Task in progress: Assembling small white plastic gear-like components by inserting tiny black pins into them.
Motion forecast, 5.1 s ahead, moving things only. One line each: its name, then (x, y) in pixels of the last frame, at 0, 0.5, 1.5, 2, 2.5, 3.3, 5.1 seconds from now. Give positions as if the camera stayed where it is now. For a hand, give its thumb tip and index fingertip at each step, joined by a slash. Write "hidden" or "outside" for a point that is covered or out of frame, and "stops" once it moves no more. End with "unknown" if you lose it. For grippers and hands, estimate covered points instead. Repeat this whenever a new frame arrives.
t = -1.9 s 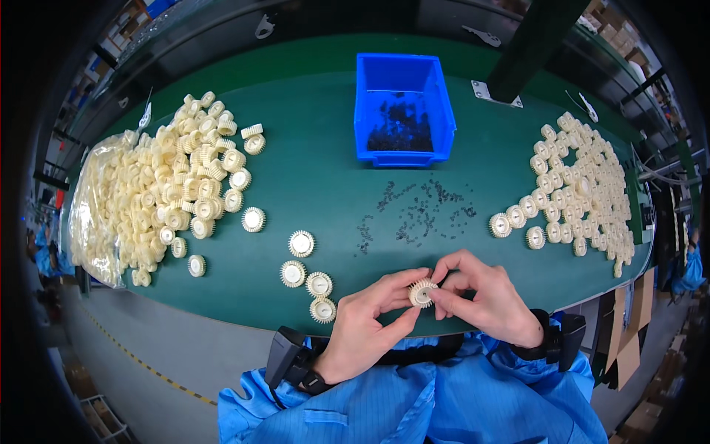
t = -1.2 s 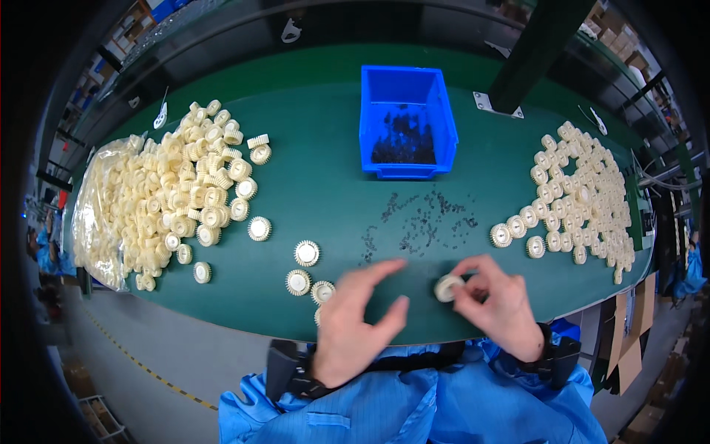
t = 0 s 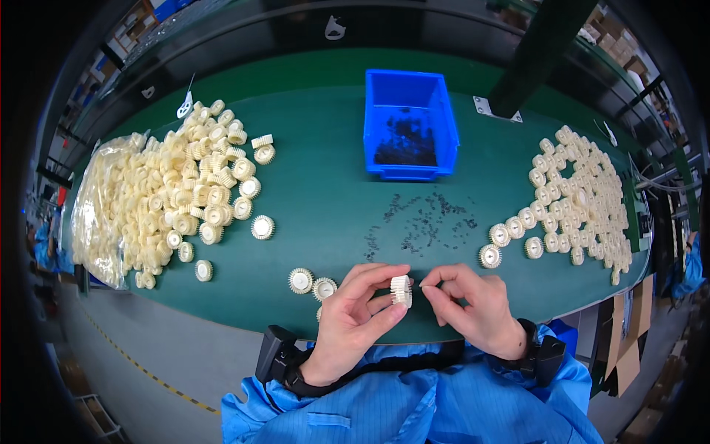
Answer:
white plastic gear: (401, 291) (408, 292) (405, 290) (406, 293) (409, 297) (467, 275) hidden
left hand: (404, 310)/(403, 268) (411, 310)/(408, 270) (405, 305)/(407, 268) (406, 303)/(408, 277) (407, 301)/(409, 278) (352, 304)/(352, 273) (342, 309)/(322, 280)
right hand: (426, 292)/(430, 281) (424, 295)/(424, 285) (419, 299)/(425, 285) (415, 305)/(426, 292) (419, 301)/(428, 283) (474, 274)/(480, 264) (486, 251)/(484, 242)

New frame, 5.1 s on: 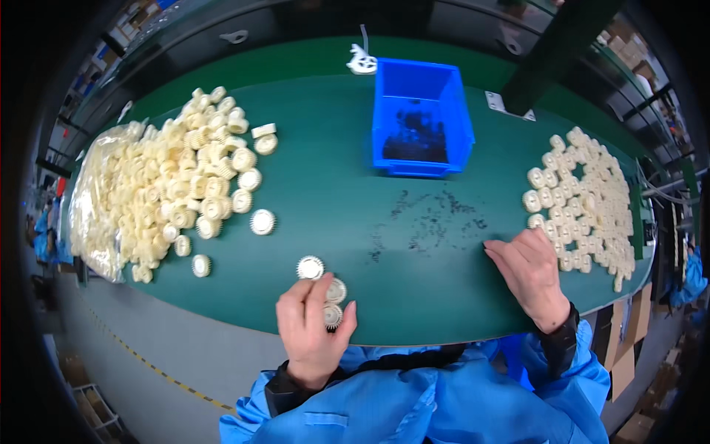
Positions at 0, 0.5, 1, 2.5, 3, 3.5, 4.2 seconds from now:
white plastic gear: (335, 291) (356, 299) (403, 302) (433, 305) (428, 306) (444, 295) (531, 244)
white plastic gear: (331, 315) (350, 313) (375, 309) (394, 319) (393, 317) (400, 315) (413, 298)
left hand: (346, 307)/(326, 278) (349, 308)/(351, 277) (394, 311)/(403, 280) (433, 326)/(428, 284) (423, 312)/(424, 287) (430, 305)/(430, 281) (416, 302)/(426, 283)
right hand: (496, 253)/(495, 244) (494, 246)/(497, 243) (500, 256)/(493, 248) (443, 317)/(439, 306) (435, 315)/(446, 299) (451, 297)/(459, 280) (476, 252)/(478, 249)

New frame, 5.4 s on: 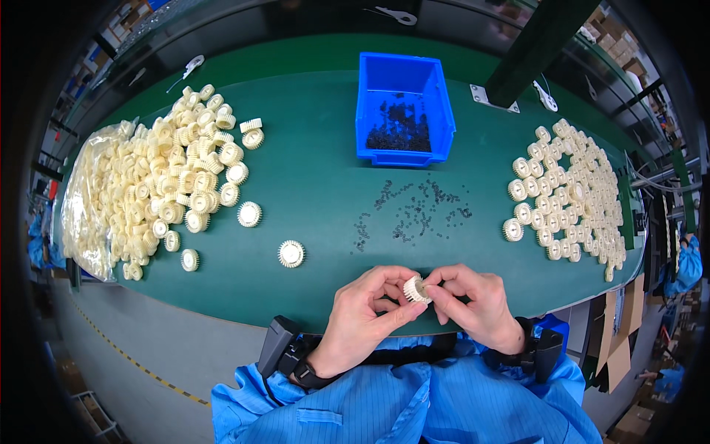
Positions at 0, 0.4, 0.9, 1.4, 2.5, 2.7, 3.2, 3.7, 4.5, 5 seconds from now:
white plastic gear: (291, 254) (291, 254) (291, 254) (291, 254) (395, 288) (385, 276) (400, 286) (407, 291) (396, 282) (484, 255)
white plastic gear: (417, 290) (417, 300) (413, 290) (428, 279) (494, 220) stops
left hand: (422, 305)/(415, 278) (421, 313)/(417, 287) (413, 299)/(416, 274) (406, 292)/(406, 267) (398, 298)/(394, 260) (387, 288)/(390, 256) (398, 298)/(392, 266) (403, 304)/(401, 271) (397, 289)/(399, 262) (319, 252)/(304, 217)
right hand: (429, 292)/(429, 283) (430, 300)/(427, 295) (424, 295)/(430, 278) (440, 280)/(449, 263) (413, 284)/(417, 273) (425, 280)/(429, 269) (414, 287)/(415, 275) (416, 291)/(414, 286) (408, 288)/(417, 276) (495, 254)/(499, 243)

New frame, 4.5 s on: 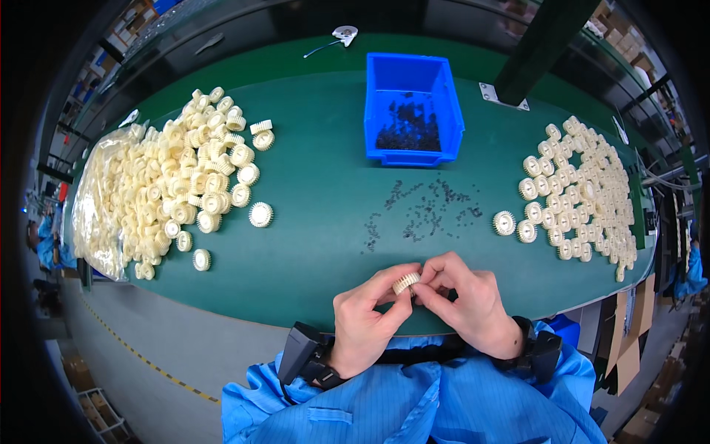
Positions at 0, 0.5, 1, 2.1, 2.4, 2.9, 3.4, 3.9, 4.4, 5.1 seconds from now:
white plastic gear: (406, 284) (495, 256) hidden (512, 241) stops
white plastic gear: (261, 214) (261, 214) (295, 237) (427, 280) (421, 279) (421, 278) (411, 276) (429, 284) (422, 276) (432, 266)
left hand: (407, 291)/(410, 264) (330, 254)/(315, 220) (298, 250)/(288, 223) (422, 297)/(417, 260) (410, 294)/(403, 260) (403, 285)/(398, 260) (398, 288)/(389, 256) (420, 302)/(421, 267) (414, 290)/(419, 253) (426, 281)/(431, 247)
right hand: (418, 289)/(427, 278) (506, 255)/(510, 245) (480, 240)/(483, 236) (438, 284)/(438, 276) (426, 283)/(428, 273) (423, 280)/(425, 278) (417, 275)/(410, 274) (436, 282)/(430, 284) (433, 284)/(439, 274) (453, 264)/(458, 256)

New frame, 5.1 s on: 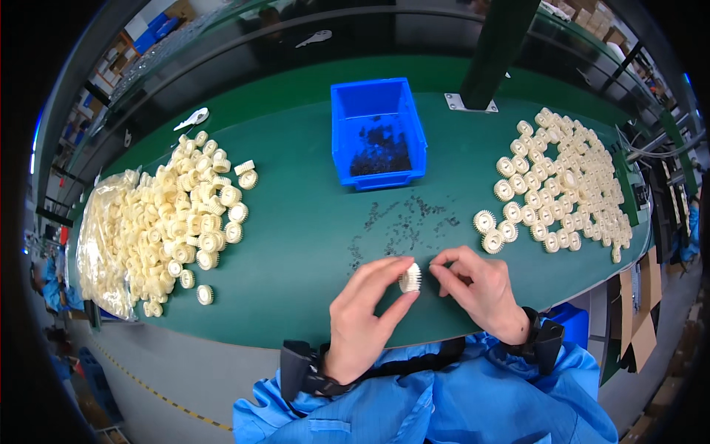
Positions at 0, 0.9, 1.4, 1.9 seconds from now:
white plastic gear: (409, 277) (373, 268) (400, 280) (400, 279)
left hand: (410, 292)/(410, 260) (368, 280)/(361, 251) (397, 295)/(389, 262) (399, 295)/(390, 262)
right hand: (436, 272)/(440, 265) (439, 255)/(438, 247) (413, 281)/(415, 270) (413, 282)/(412, 273)

